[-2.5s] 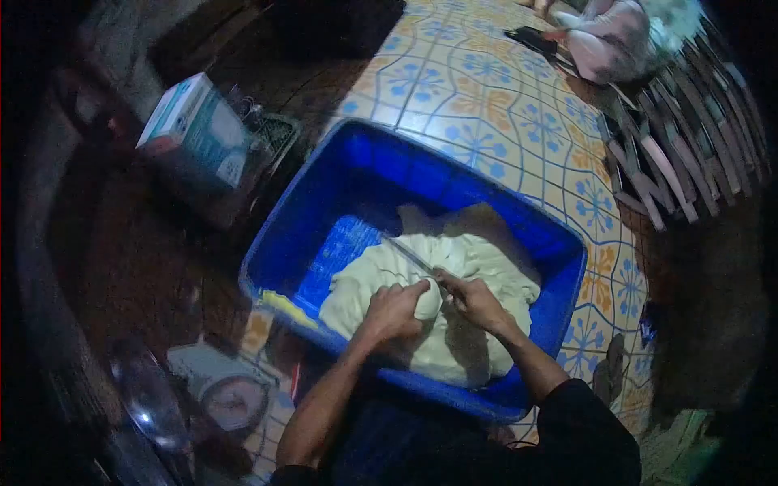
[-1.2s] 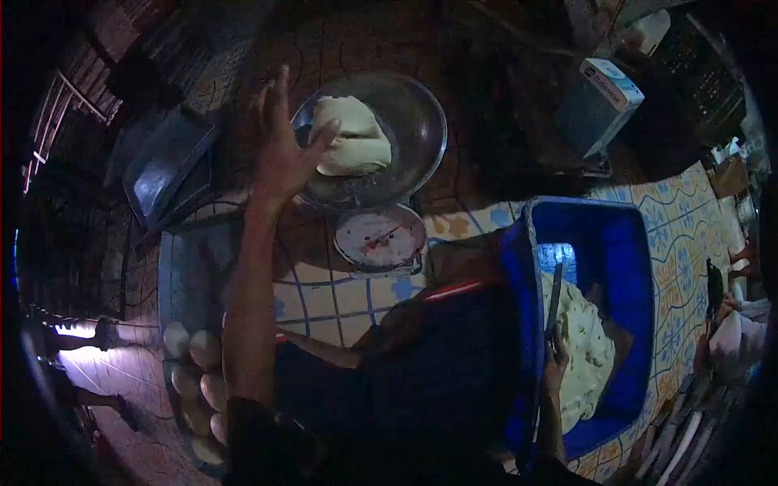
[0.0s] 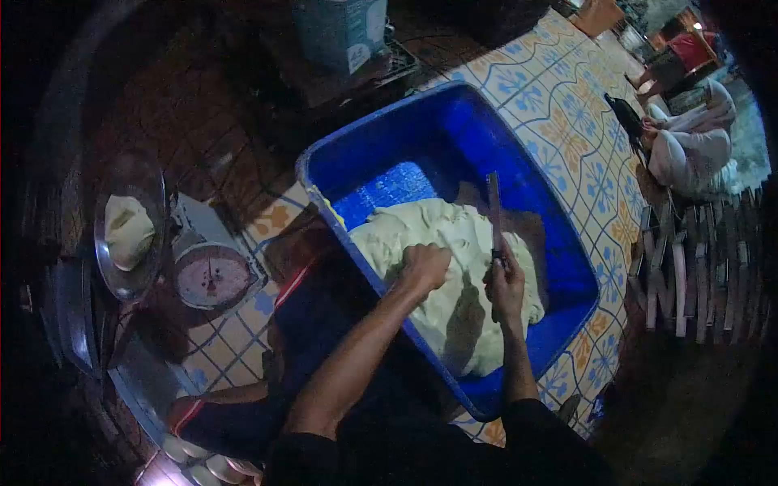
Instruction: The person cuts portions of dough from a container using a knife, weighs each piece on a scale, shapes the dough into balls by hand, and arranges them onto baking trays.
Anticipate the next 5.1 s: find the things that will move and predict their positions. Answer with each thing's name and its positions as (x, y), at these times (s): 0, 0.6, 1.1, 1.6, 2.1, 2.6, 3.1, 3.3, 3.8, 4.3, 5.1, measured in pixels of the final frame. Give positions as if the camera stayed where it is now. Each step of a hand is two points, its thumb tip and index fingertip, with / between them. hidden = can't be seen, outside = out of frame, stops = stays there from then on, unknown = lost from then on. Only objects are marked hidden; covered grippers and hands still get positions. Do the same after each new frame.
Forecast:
long kitchen knife: (496, 228) (415, 261) (419, 262) (458, 233) (488, 219) (455, 240) (475, 258) (467, 259) hidden hidden (471, 274)
portion of pale dough: (128, 231) (128, 231) (128, 231) (128, 231) (128, 231) (128, 231) (128, 231) (128, 231) (122, 224) (95, 232) (231, 371)
left hand: (437, 272)/(439, 262) (308, 268)/(281, 212) (80, 258)/(82, 261) (241, 331)/(247, 337) (454, 295)/(455, 280) (451, 283)/(448, 271) (225, 276)/(205, 226) (110, 247)/(113, 231) (149, 258)/(149, 254) (126, 280)/(125, 264) (190, 400)/(193, 377)
right hand: (495, 264)/(499, 243) (424, 305)/(416, 279) (415, 292)/(413, 266) (449, 269)/(449, 248) (476, 263)/(477, 242) (472, 282)/(474, 273) (468, 305)/(469, 286) (458, 273)/(456, 251) (129, 260)/(115, 256) (54, 205)/(54, 206) (201, 324)/(204, 335)

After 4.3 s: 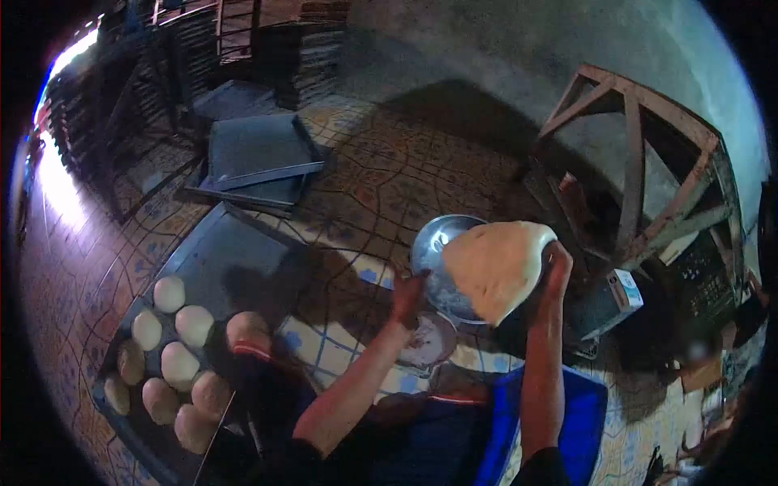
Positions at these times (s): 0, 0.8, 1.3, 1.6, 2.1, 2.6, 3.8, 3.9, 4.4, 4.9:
long kitchen knife: hidden (523, 481) (523, 481) (523, 481) (523, 481) (523, 481) (523, 481) (523, 481) (523, 481) (550, 477)
portion of pale dough: (498, 267) (389, 398) (372, 406) (377, 411) (381, 414) (389, 432) (270, 292) stops
left hand: (408, 271)/(408, 259) (352, 375)/(361, 366) (342, 379)/(355, 378) (356, 374)/(368, 374) (347, 393)/(362, 380) (376, 432)/(398, 373) (307, 341)/(308, 319) (371, 361)/(373, 337) (534, 415)/(529, 382) (569, 442)/(560, 445)
right hand: (546, 249)/(532, 237) (463, 374)/(436, 374) (415, 388)/(411, 386) (398, 393)/(403, 391) (421, 382)/(411, 386) (395, 403)/(396, 377) (329, 341)/(325, 324) (357, 364)/(355, 337) (518, 459)/(519, 446) outside

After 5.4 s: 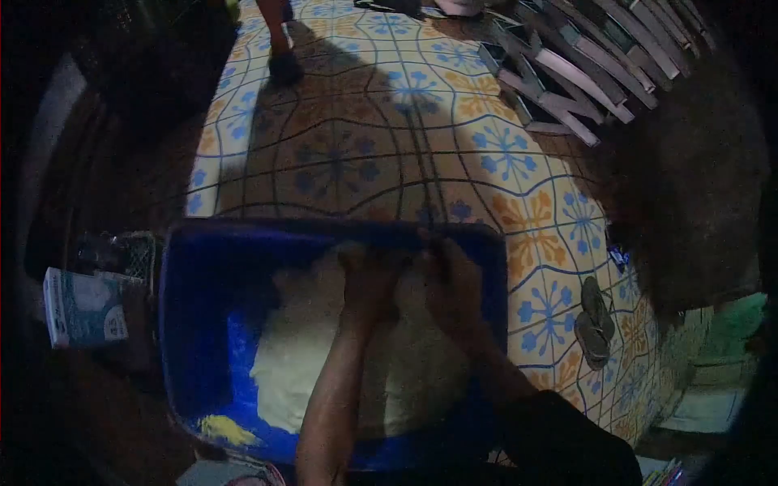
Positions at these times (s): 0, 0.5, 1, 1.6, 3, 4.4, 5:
long kitchen knife: (428, 219) (358, 242) (385, 221) (371, 400) (294, 419) (326, 304) (258, 380)
portion of pale dough: hidden hidden hidden (338, 421) outside stops
left hand: (391, 275)/(400, 240) (387, 412)/(392, 379) (406, 327)/(402, 296) (347, 455)/(320, 438) unknown
right hand: (428, 253)/(425, 233) (400, 277)/(392, 248) (421, 266)/(413, 230) (405, 420)/(388, 400) (336, 429)/(315, 413) (363, 341)/(352, 306) (310, 407)/(286, 383)

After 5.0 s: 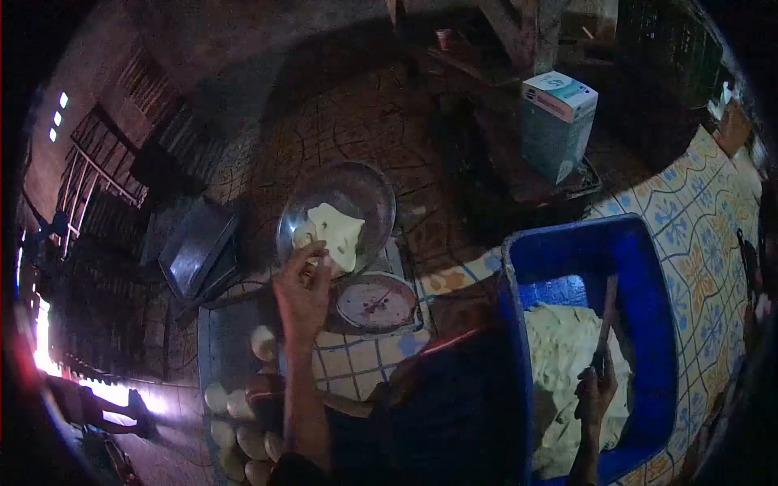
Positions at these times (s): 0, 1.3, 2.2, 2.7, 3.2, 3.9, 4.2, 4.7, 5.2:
long kitchen knife: (605, 328) (636, 286) (639, 335) (625, 335) (622, 313) (334, 351) (604, 298) (631, 336) (615, 348)
left hand: (330, 262)/(323, 250) (579, 419)/(593, 372) (578, 405)/(585, 380) (556, 408)/(553, 395) (378, 283)/(370, 262) (284, 235)/(282, 229) (500, 434)/(517, 373) (590, 408)/(602, 376) (576, 397)/(581, 380)
right hand: (591, 373)/(601, 348) (618, 338)/(630, 314) (629, 371)/(639, 352) (619, 370)/(629, 349) (604, 356)/(616, 333) (361, 377)/(343, 348) (591, 358)/(604, 323) (624, 374)/(634, 353) (613, 375)/(622, 357)

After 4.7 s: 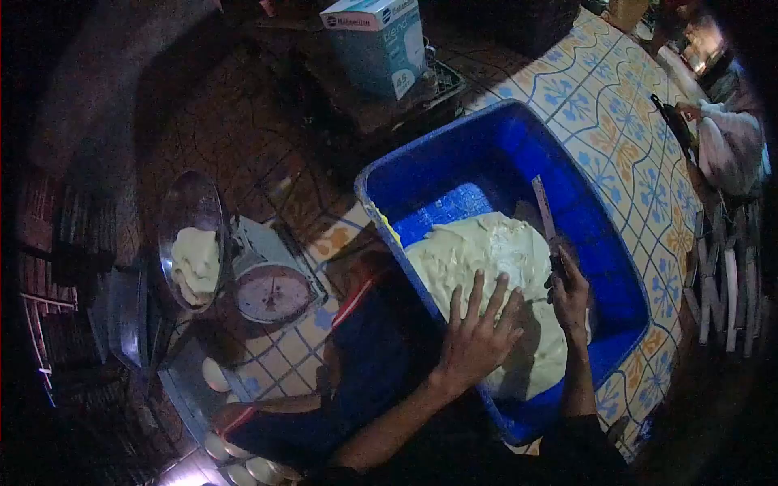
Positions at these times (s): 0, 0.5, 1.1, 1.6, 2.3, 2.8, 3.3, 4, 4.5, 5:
long kitchen knife: (550, 231) (536, 249) (515, 265) stops
portion of pale dough: (196, 264) (196, 264) (196, 264) (196, 264) (196, 264) (196, 249) (176, 250) (287, 375) (279, 370) (296, 373)
left hand: (521, 330)/(519, 292) (500, 322)/(498, 302) (476, 357)/(474, 333) (395, 355)/(390, 320) (264, 411)/(251, 365) (187, 282)/(193, 274) (191, 277)/(188, 274) (244, 377)/(272, 358) (244, 388)/(258, 370) (261, 382)/(273, 369)
right hand: (556, 275)/(559, 248) (544, 278)/(548, 255) (382, 226)/(386, 210) (415, 222)/(400, 222) (217, 390)/(205, 317) (186, 287)/(189, 278) (161, 230)/(160, 231) (273, 348)/(278, 335) (268, 324)/(275, 328) (270, 344)/(282, 333)

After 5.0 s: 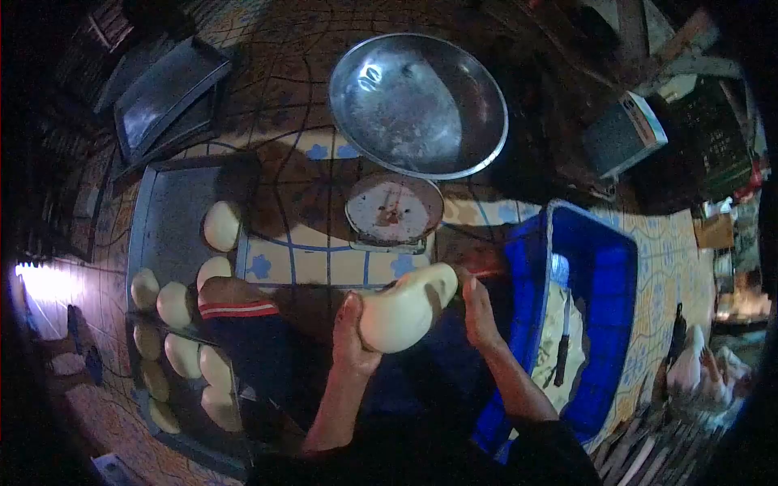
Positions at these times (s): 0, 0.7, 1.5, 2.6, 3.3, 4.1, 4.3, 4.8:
long kitchen knife: (564, 339) (564, 339) (564, 339) (564, 339) (564, 339) (566, 326) (579, 333) (595, 337)
portion of pale dough: (402, 311) (425, 308) (383, 334) (137, 252) hidden hidden hidden hidden
left hand: (354, 296)/(374, 289) (390, 286)/(397, 274) (373, 322)/(369, 269) (137, 325)/(116, 316) (460, 321)/(448, 267) (599, 336)/(596, 322) (562, 331)/(559, 282) (529, 297)/(527, 287)
right hand: (460, 278)/(439, 268) (437, 287)/(436, 288) (364, 318)/(367, 301) (140, 236)/(142, 216) (426, 276)/(433, 239) (560, 352)/(565, 349) (578, 354)/(580, 348) (592, 348)/(603, 331)

